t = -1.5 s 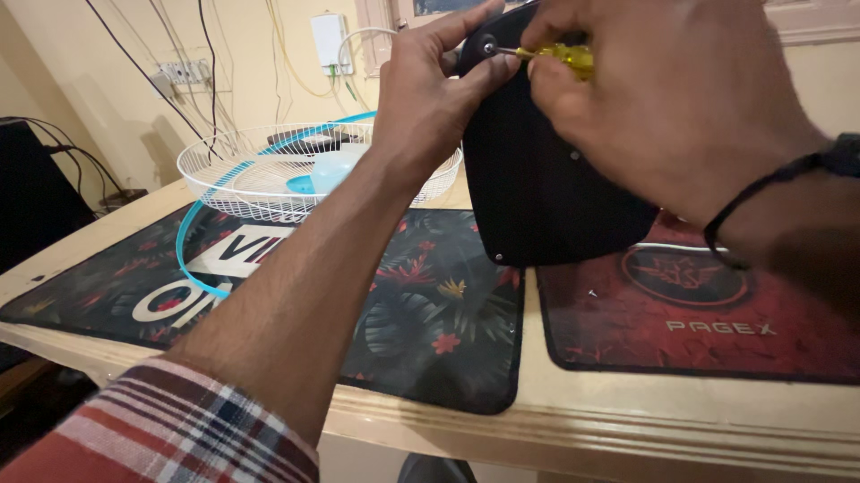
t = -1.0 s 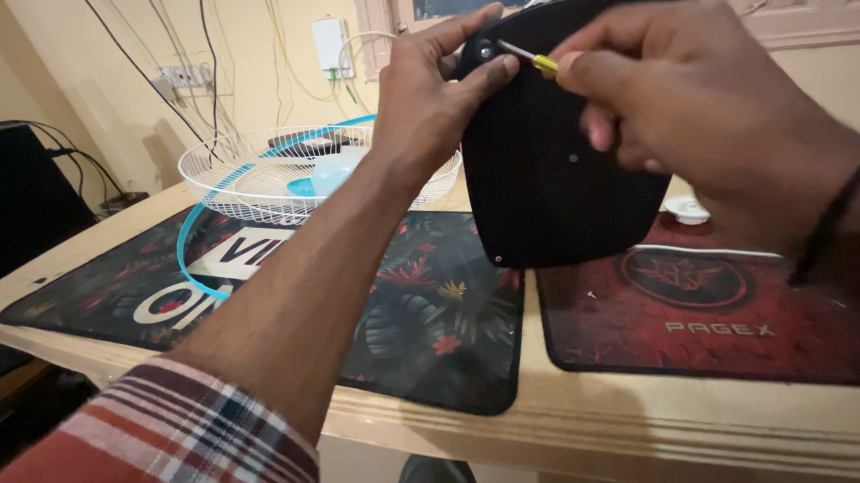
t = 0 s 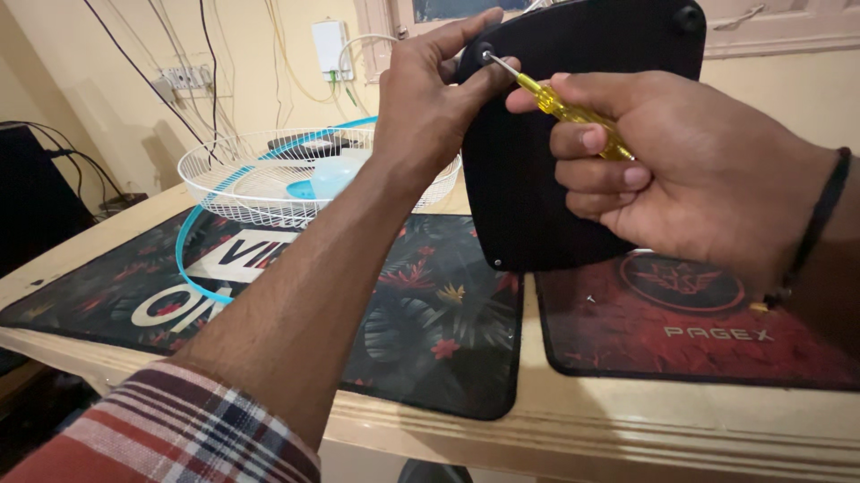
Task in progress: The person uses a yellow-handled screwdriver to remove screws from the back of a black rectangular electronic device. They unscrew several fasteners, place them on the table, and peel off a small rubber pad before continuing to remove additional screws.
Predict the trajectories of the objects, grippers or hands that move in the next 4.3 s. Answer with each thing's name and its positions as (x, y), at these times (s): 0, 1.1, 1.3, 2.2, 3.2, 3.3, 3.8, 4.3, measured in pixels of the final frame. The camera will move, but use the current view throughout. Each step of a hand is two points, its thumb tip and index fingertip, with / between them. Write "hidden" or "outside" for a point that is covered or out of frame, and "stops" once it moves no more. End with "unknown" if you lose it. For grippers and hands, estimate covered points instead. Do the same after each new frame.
yellow-handled screwdriver: (564, 110) (558, 76) (573, 77) (706, 256) (717, 259) stops
black rectangular fan base: (548, 142) (555, 156) (561, 150) (578, 139) (566, 139) (559, 141) (556, 136) (548, 138)
left hand: (512, 72)/(495, 13) (512, 80)/(495, 18) (514, 78)/(494, 18) (513, 57)/(483, 6) (501, 57)/(481, 12) (500, 52)/(478, 5) (494, 59)/outside (489, 49)/outside
right hand: (565, 80)/(525, 111) (531, 91)/(541, 58) (547, 88)/(565, 63) (711, 269)/(722, 271) (518, 68)/(515, 31) (512, 63)/(507, 30) (496, 54)/(497, 33) (493, 51)/(499, 30)

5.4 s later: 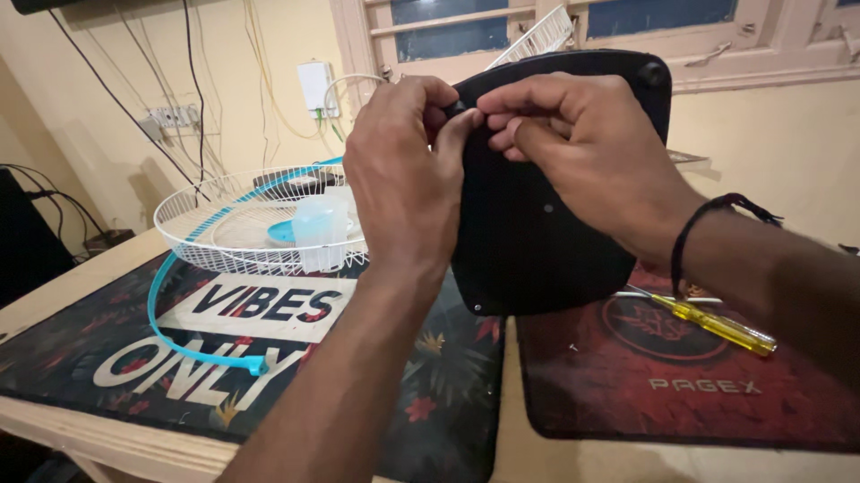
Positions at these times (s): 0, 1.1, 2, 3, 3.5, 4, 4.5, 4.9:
small black rubber pad: (456, 109) (447, 120) (513, 74) (565, 103) (569, 103) (573, 119) (570, 116) (565, 118)
left hand: (472, 115)/(448, 104) (467, 131)/(445, 128) (518, 81)/(505, 71) (567, 103)/(554, 97) (568, 102)/(560, 98) (559, 114)/(559, 103) (557, 114)/(554, 104) (553, 118)/(544, 111)
right hand: (511, 118)/(483, 106) (509, 134)/(490, 112) (548, 91)/(525, 89) (580, 109)/(564, 112) (581, 108)/(562, 117) (584, 117)/(571, 123) (582, 113)/(562, 122) (581, 109)/(560, 123)

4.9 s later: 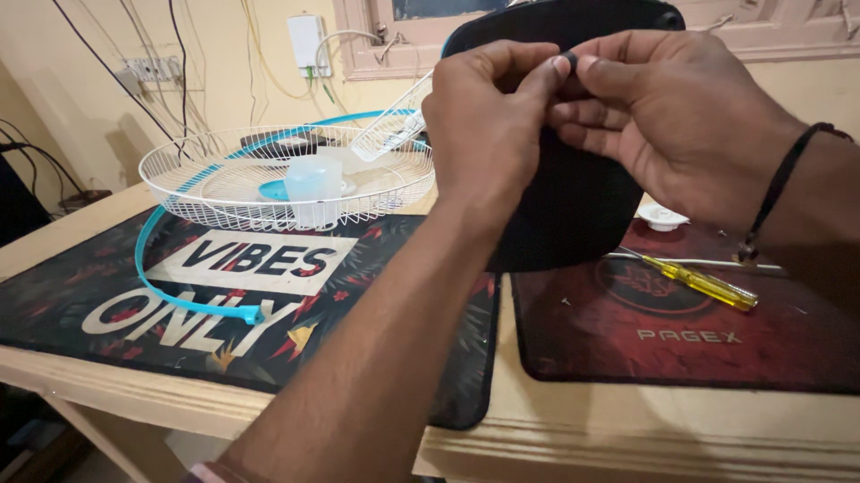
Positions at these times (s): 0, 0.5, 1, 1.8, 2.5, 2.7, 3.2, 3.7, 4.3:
small black rubber pad: (568, 62) (565, 67) (572, 88) (728, 197) (705, 244) stops
small silver screw: hidden hidden hidden hidden (682, 179) (706, 171) (733, 175) (712, 207) (682, 247)
left hand: (557, 60)/(548, 54) (549, 64)/(549, 58) (550, 72)/(550, 72) (615, 148)/(614, 140) (669, 184)/(658, 169) (693, 170)/(677, 160) (719, 175)/(704, 153) (664, 169)/(663, 140) (614, 171)/(614, 139)
right hand: (586, 51)/(563, 67) (589, 63)/(571, 69) (599, 70)/(576, 75) (737, 206)/(740, 194) (722, 254)/(724, 247) (744, 217)/(740, 208) (736, 186)/(718, 193) (721, 209)/(721, 214) (700, 250)/(694, 243)

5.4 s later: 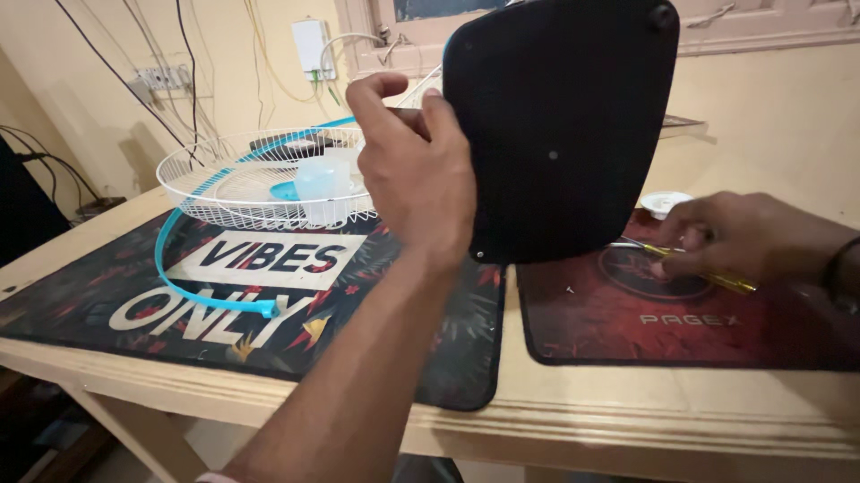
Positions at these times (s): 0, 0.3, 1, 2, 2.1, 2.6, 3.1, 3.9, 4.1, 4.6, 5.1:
yellow-handled screwdriver: (679, 258) (681, 250) (692, 184) (564, 262) (558, 260) (558, 259) (556, 256) (547, 261) (530, 270) (517, 277) (516, 277)
black rectangular fan base: (555, 130) (555, 130) (559, 123) (561, 112) (559, 111) (555, 111) (552, 123) (554, 132) (556, 134) (566, 137) (564, 137)
left hand: (431, 93)/(397, 83) (418, 141)/(393, 137) (508, 201)/(469, 203) (509, 174)/(492, 170) (505, 174)/(492, 169) (491, 165)/(485, 176) (480, 162)/(470, 185) (467, 169)/(480, 191) (476, 199)/(482, 191) (486, 197)/(491, 196) (483, 192)/(490, 191)
right hand: (664, 270)/(676, 250) (670, 251)/(671, 249) (677, 190)/(704, 167) (557, 265)/(540, 253) (552, 265)/(539, 255) (557, 265)/(554, 260) (553, 261)/(544, 257) (549, 263)/(537, 269) (535, 275)/(524, 279) (513, 274)/(501, 283) (514, 271)/(504, 285)

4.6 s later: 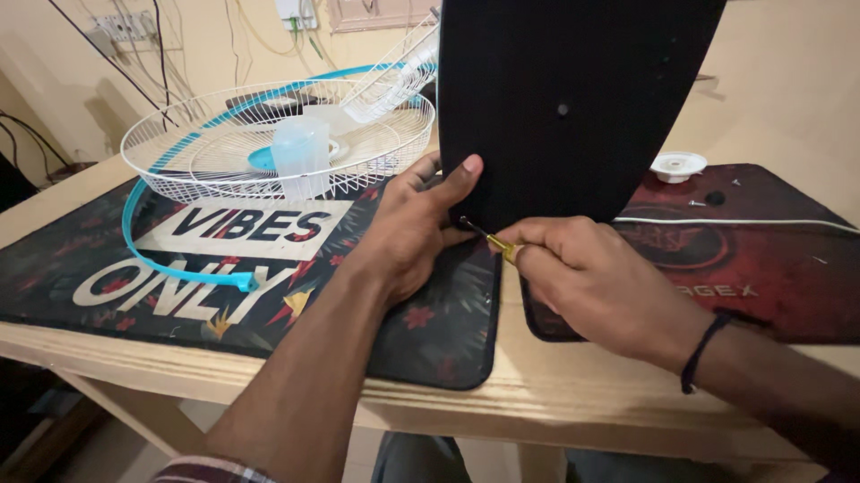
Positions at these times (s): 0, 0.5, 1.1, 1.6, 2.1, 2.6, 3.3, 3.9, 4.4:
yellow-handled screwdriver: (509, 251) (508, 251) (503, 248) (494, 243) (488, 234) (490, 232) (515, 222) (523, 211) (531, 201)
black rectangular fan base: (567, 89) (565, 88) (568, 86) (563, 84) (548, 79) (545, 65) (553, 49) (550, 56) (548, 55)
left hand: (475, 162)/(482, 161) (471, 156)/(481, 156) (474, 155)/(483, 155) (469, 153)/(479, 147) (461, 137)/(450, 145) (461, 130)/(469, 139) (463, 103)/(481, 130) (454, 131)/(471, 137) (452, 132)/(468, 136)
right hand: (504, 248)/(492, 258) (506, 245)/(495, 260) (501, 245)/(488, 240) (501, 241)/(490, 243) (490, 236)/(491, 244) (495, 245)/(500, 234) (506, 224)/(497, 213) (524, 224)/(501, 234) (539, 221)/(512, 209)

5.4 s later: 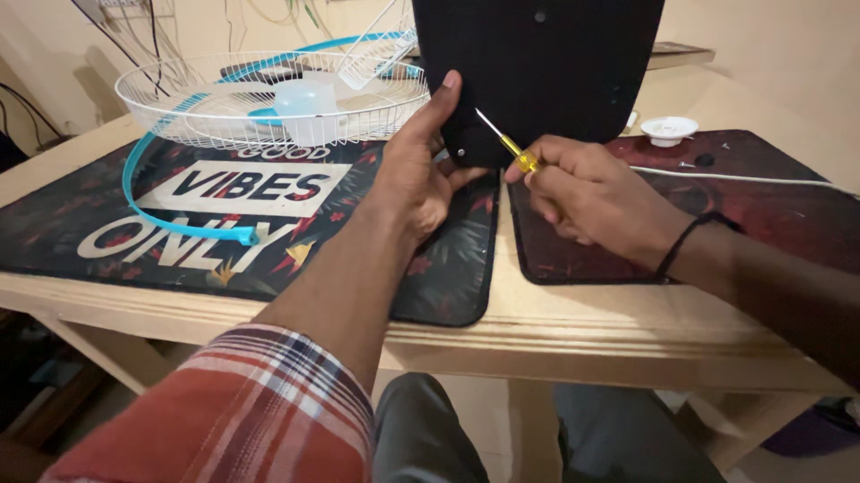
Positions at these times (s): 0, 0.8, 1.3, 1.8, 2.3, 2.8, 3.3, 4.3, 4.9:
yellow-handled screwdriver: (525, 160) (518, 175) (518, 178) (515, 185) (528, 165) (576, 77) (605, 65) (592, 46) (584, 62)
black rectangular fan base: (540, 24) (542, 32) (541, 34) (537, 41) (550, 41) (550, 24) (543, 20) outside outside
left hand: (448, 85)/(463, 97) (449, 84)/(460, 101) (451, 80)/(467, 102) (449, 79)/(463, 95) (462, 59)/(473, 80) outside/(474, 32) outside outside/(478, 4) outside
right hand: (537, 181)/(515, 185) (523, 189)/(509, 194) (523, 188)/(507, 186) (524, 191)/(502, 204) (536, 173)/(511, 182) (574, 84)/(580, 77) (589, 65)/(604, 65) (582, 45)/(574, 35) (573, 69)/(574, 53)

